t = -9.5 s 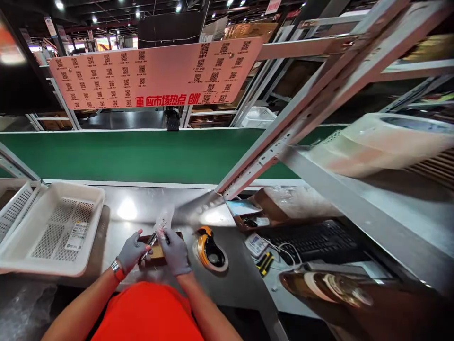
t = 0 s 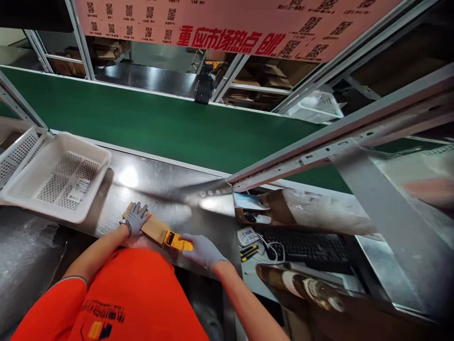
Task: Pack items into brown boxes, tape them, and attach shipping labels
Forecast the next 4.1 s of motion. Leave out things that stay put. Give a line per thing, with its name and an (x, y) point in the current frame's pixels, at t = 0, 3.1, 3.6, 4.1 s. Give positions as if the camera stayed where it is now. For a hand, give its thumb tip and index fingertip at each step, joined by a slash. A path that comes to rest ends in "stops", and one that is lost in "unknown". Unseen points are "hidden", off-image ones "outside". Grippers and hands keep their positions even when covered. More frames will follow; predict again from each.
small brown cardboard box: (148, 224) (147, 215) stops
orange tape dispenser with tape roll: (182, 243) (199, 223) stops
white shipping label: (79, 190) (152, 223) (172, 251) (173, 266)
left hand: (143, 235)/(150, 214) (147, 228)/(140, 224) (188, 297)/(181, 282) (196, 329)/(186, 309)
right hand: (182, 250)/(176, 239) (153, 235)/(148, 233) (199, 308)/(181, 295) outside/(189, 326)

